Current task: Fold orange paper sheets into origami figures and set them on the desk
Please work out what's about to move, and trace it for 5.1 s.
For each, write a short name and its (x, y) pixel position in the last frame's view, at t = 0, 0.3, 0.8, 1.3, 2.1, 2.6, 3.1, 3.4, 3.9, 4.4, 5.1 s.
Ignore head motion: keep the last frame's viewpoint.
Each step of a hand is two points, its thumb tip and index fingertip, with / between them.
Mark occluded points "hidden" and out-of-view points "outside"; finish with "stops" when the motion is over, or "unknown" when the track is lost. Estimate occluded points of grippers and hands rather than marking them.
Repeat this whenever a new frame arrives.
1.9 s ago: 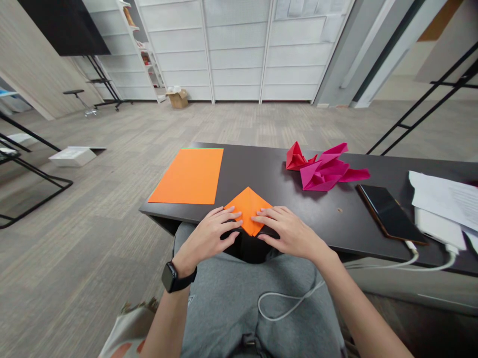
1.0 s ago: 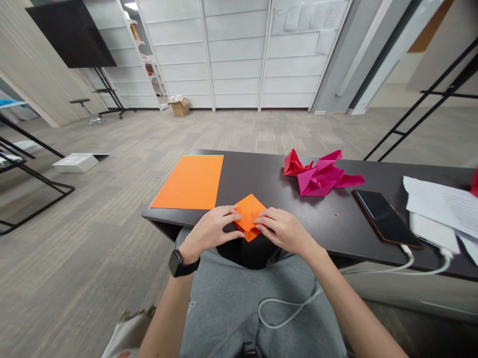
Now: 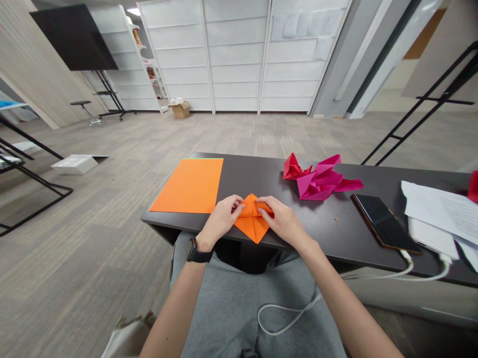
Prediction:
left hand: (243, 206)/(245, 206) (241, 204)/(247, 203) (239, 214)/(244, 199) (242, 215)/(247, 214) (241, 206)/(246, 205) (244, 208)/(246, 205) (246, 228)/(251, 216) (248, 229)/(251, 215) (246, 230)/(251, 217) (247, 231)/(251, 215) (234, 229)/(233, 212)
right hand: (262, 210)/(255, 204) (262, 212)/(251, 204) (267, 217)/(261, 211) (274, 217)/(265, 210) (269, 210)/(260, 210) (268, 210)/(258, 209) (267, 210)/(258, 210) (267, 211)/(258, 210) (252, 227)/(243, 210) (261, 232)/(254, 215) (260, 233)/(254, 214)

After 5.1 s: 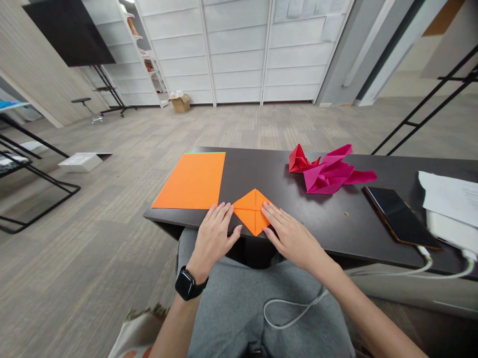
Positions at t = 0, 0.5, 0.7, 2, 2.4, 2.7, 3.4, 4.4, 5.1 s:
folded orange origami paper: (255, 211) (255, 212) (254, 212) (257, 208) (264, 232) (269, 232) (272, 224) (272, 214) (272, 213)
left hand: (238, 226)/(237, 208) (244, 227)/(249, 213) (244, 226)/(249, 213) (237, 226)/(240, 226) (277, 250)/(278, 256) (258, 265)/(260, 256) (261, 241)/(271, 240) (267, 208)/(265, 209) (267, 208)/(267, 209)
right hand: (265, 229)/(258, 209) (265, 230)/(258, 211) (274, 230)/(268, 209) (301, 236)/(309, 211) (276, 247)/(267, 233) (287, 249)/(274, 228) (281, 253)/(274, 234) (283, 210)/(278, 208) (282, 209)/(275, 211)

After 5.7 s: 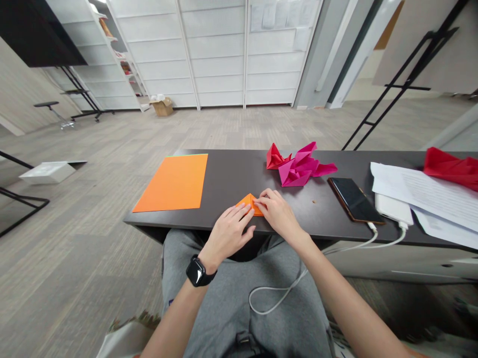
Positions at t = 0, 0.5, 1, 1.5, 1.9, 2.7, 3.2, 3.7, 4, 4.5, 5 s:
left hand: (253, 227)/(256, 213) (251, 227)/(255, 213) (252, 228)/(255, 213) (233, 227)/(237, 210) (234, 225)/(239, 213) (254, 210)/(246, 204) (240, 211)/(242, 205) (233, 211)/(245, 206) (235, 213)/(247, 211) (234, 224)/(251, 217) (245, 241)/(258, 229)
right hand: (257, 203)/(254, 205) (255, 219)/(248, 205) (268, 234)/(258, 213) (269, 232)/(259, 214) (263, 222)/(262, 223) (259, 216)/(254, 214) (266, 210)/(260, 208) (270, 212)/(265, 209) (269, 213)/(256, 207) (272, 219)/(257, 214) (274, 225)/(252, 215)

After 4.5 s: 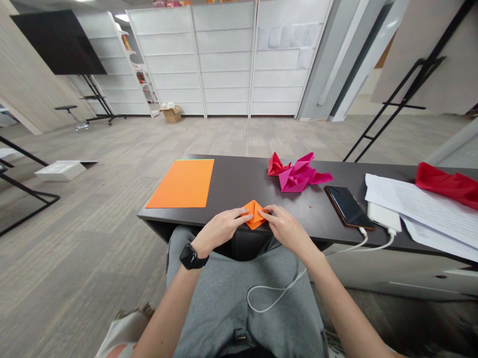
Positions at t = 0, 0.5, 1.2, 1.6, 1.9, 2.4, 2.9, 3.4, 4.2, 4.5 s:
left hand: (236, 222)/(252, 217) (246, 237)/(258, 228) (253, 247)/(257, 228) (255, 255)/(257, 231) (253, 251)/(258, 230) (241, 215)/(240, 208) (244, 220)/(242, 207) (244, 222)/(239, 211) (246, 221)/(239, 213) (248, 214)/(238, 208)
right hand: (271, 220)/(257, 215) (273, 224)/(253, 215) (261, 225)/(250, 219) (248, 221)/(245, 206) (252, 218)/(245, 204) (268, 216)/(266, 211) (264, 219)/(264, 205) (262, 220)/(261, 211) (261, 218)/(264, 218) (263, 214)/(261, 216)

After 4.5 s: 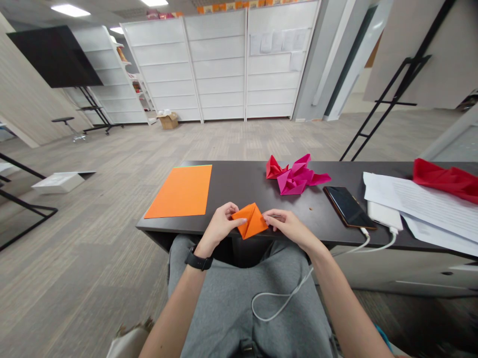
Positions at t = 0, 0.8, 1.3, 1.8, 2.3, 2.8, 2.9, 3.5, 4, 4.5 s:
folded orange origami paper: (250, 221) (254, 211) (254, 211) (255, 214) (254, 212) (256, 216) (256, 215) stops
left hand: (248, 220)/(238, 215) (244, 210)/(242, 208) (242, 209)/(240, 204) (238, 209)/(237, 209) (242, 211)/(242, 210) (245, 216)/(247, 210) (244, 214)/(243, 207) (244, 211)/(244, 207) (239, 210)/(241, 210) (235, 213)/(239, 214)
right hand: (263, 220)/(261, 221) (269, 211)/(263, 207) (273, 204)/(267, 203) (275, 211)/(268, 208) (274, 210)/(267, 209) (274, 210)/(266, 210) (274, 209)/(266, 210) (274, 209)/(267, 209) (276, 210)/(268, 208) (276, 212)/(270, 212)

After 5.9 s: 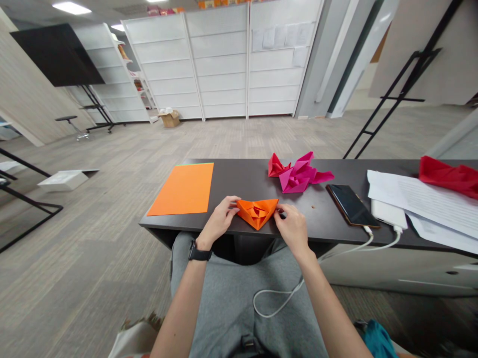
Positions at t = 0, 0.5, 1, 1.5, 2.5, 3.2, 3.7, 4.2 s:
left hand: (236, 208)/(240, 201) (244, 216)/(245, 198) (240, 212)/(244, 203) (242, 213)/(245, 203) (241, 212)/(245, 209) stops
right hand: (278, 212)/(273, 210) (281, 215)/(280, 195) (276, 214)/(275, 196) (263, 213)/(257, 209) (260, 210)/(253, 213) (256, 202)/(253, 207) (257, 203)/(256, 207) (274, 204)/(266, 188)

